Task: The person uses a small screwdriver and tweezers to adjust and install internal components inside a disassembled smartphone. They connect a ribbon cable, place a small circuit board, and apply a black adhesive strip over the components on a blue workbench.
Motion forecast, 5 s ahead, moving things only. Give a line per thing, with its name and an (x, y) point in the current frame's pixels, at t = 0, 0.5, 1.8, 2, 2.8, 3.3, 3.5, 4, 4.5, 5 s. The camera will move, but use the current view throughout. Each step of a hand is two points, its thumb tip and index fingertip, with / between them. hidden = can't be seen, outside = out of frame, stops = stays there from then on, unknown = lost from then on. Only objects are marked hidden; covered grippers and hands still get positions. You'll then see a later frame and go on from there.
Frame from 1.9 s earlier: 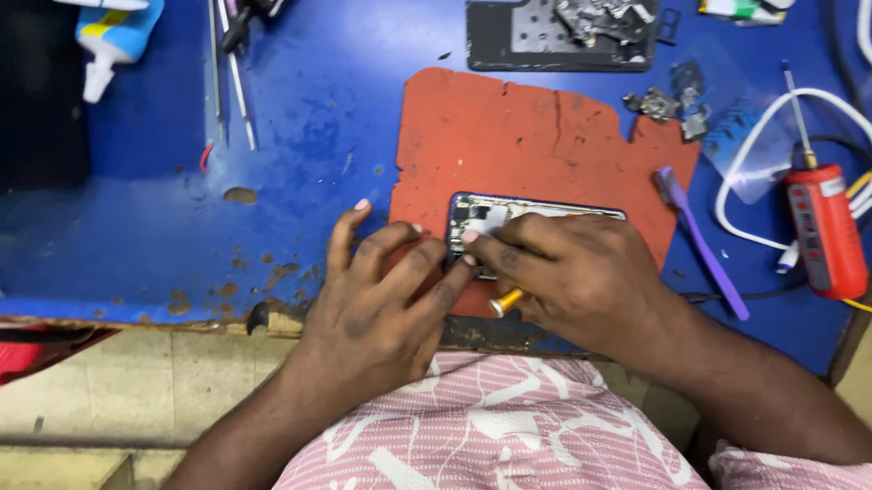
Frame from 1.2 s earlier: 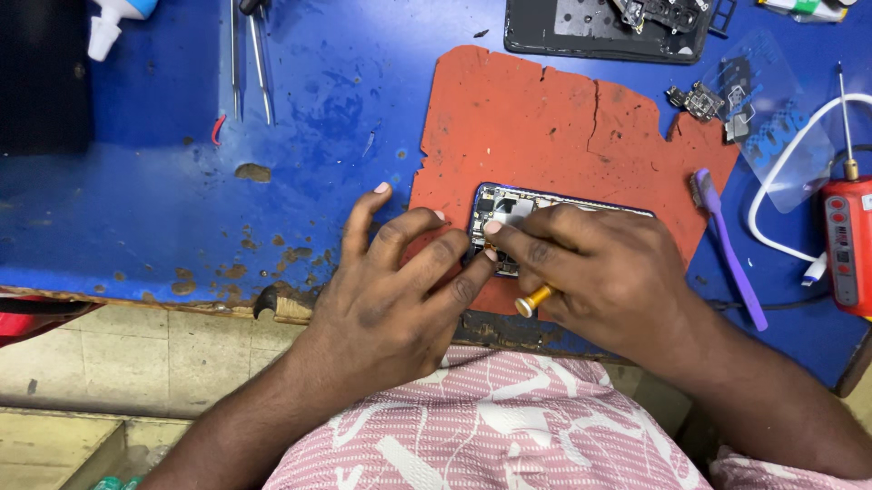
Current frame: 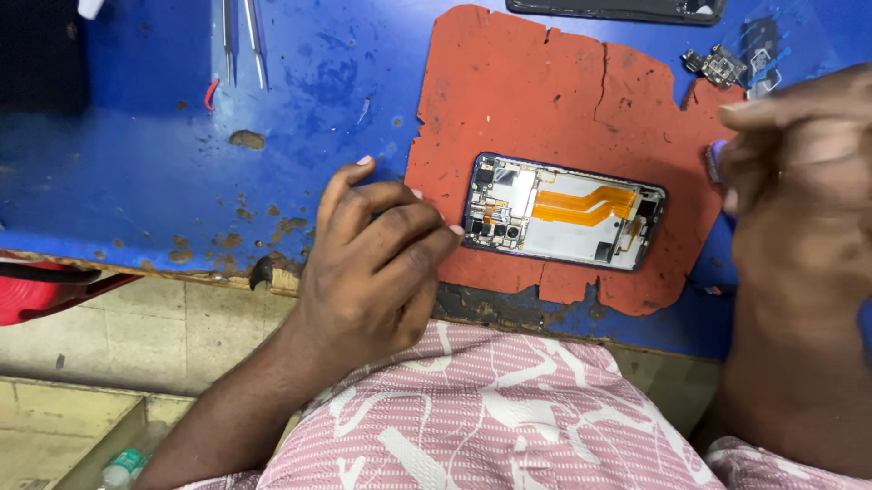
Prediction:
gold precision screwdriver: (695, 213) (798, 172) (814, 110) (806, 114) (815, 108) (854, 75) (867, 65) (869, 72) (870, 73) outside
left hand: (426, 261)/(450, 237) (451, 273)/(478, 242) (480, 270)/(507, 187) (477, 266)/(497, 225) (473, 266)/(497, 229) (477, 246)/(494, 214) (468, 234)/(493, 206) (569, 242)/(608, 153) (580, 252)/(649, 145) (588, 267)/(635, 158)
right hand: (804, 142)/(740, 139) (821, 137)/(756, 137) (826, 127)/(816, 119) (815, 132)/(816, 120) (814, 119)/(811, 99) outside/(846, 74) (809, 98)/(795, 79) (798, 66)/(798, 52) (814, 74)/(868, 58) (760, 114)/(849, 50)

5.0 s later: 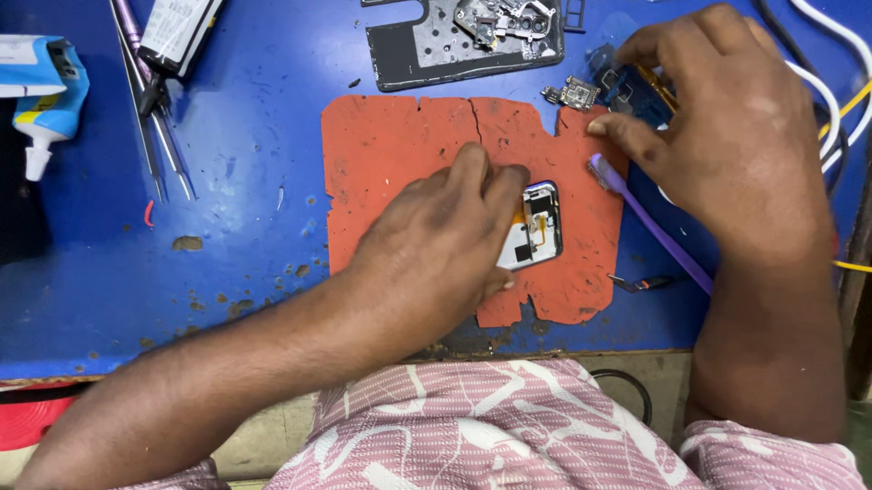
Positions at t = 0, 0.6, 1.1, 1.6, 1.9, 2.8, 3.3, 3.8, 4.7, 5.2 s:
opened smartphone: (477, 234) (479, 228) (482, 216) (470, 214) (444, 220) (436, 222) (436, 223) (441, 221) (439, 222) (439, 229)
gold precision screwdriver: (659, 90) (713, 87) stops
small circuit board: (576, 94) (573, 91) (639, 62) (612, 84) (578, 105) hidden hidden (581, 119) (543, 95) (459, 149)
purple toothbrush: (655, 229) (665, 224) (675, 218) (681, 244) hidden hidden (685, 190) stops
left hand: (505, 284)/(510, 185) (481, 221)/(493, 167) (470, 207)/(489, 140) (487, 198)/(481, 108) (472, 157)/(443, 126) (450, 134)/(439, 132) (407, 136)/(440, 123) (430, 153)/(461, 124) (434, 153)/(466, 124) (418, 190)/(474, 90)
right hand: (612, 126)/(648, 67) (592, 109)/(585, 73) (643, 72)/(668, 1) (615, 102)/(641, 12) (603, 121)/(608, 38) (550, 139)/(544, 113) (517, 177)/(521, 144) (609, 108)/(645, 82) (568, 128)/(591, 100) (507, 159)/(514, 154)

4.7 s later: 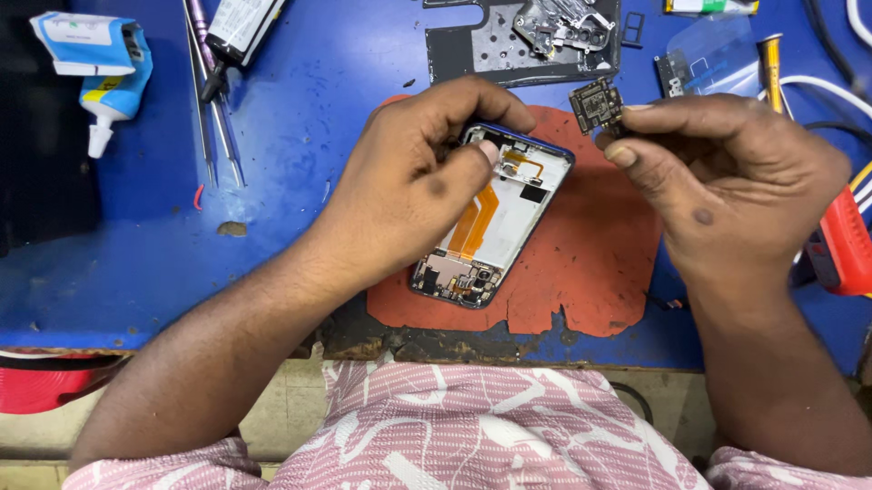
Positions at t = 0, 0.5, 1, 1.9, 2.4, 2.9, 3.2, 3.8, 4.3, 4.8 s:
small circuit board: (597, 105) (510, 148) (507, 149) (505, 158) (503, 156) (505, 159) (507, 160) (507, 157) stops
left hand: (489, 148)/(523, 124) (468, 183)/(535, 92) (479, 176)/(531, 84) (482, 176)/(529, 96) (479, 189)/(535, 111) (481, 194)/(548, 127) (487, 192)/(546, 133) (486, 188)/(545, 132) (481, 170)/(536, 125) (494, 172)/(536, 125)
right hand: (620, 136)/(645, 111) (557, 161)/(569, 155) (542, 169)/(561, 158) (536, 172)/(547, 162) (545, 162)/(551, 157) (541, 164)/(546, 153) (544, 163)/(557, 155) (537, 164)/(562, 153) (538, 158)/(560, 153) (543, 158)/(558, 149)

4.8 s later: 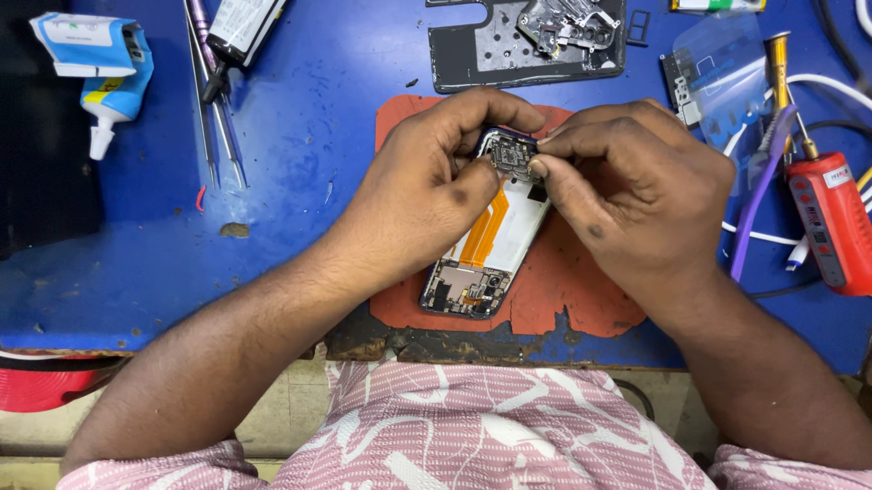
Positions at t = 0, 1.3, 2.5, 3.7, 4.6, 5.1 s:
small circuit board: (512, 155) (529, 154) (555, 161) (516, 202) (523, 150) (514, 152)
left hand: (493, 169)/(535, 122) (497, 186)/(534, 113) (504, 189)/(483, 148) (497, 189)/(492, 145) (497, 192)/(480, 157) (498, 191)/(472, 153)
right hand: (541, 155)/(557, 146) (545, 152)/(562, 143) (564, 161)/(600, 157) (537, 202)/(564, 196) (551, 160)/(568, 156) (537, 167)/(548, 157)

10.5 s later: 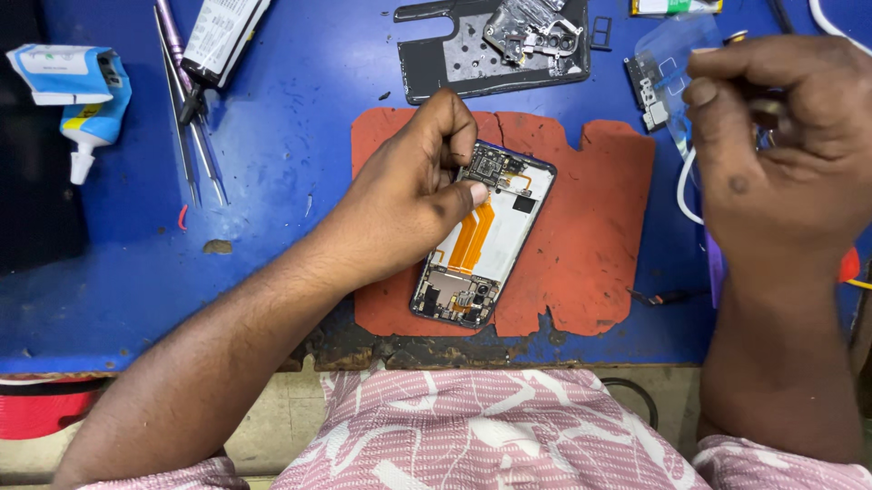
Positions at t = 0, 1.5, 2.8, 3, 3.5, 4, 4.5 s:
small circuit board: (486, 165) (520, 234) (497, 165) (493, 162) (486, 169) stops
right hand: (698, 105)/(693, 85) (542, 212)/(532, 203) (533, 165)/(538, 157) (523, 162)/(535, 162) (519, 175)/(532, 174) (516, 179)/(513, 168) (517, 182)/(513, 168)

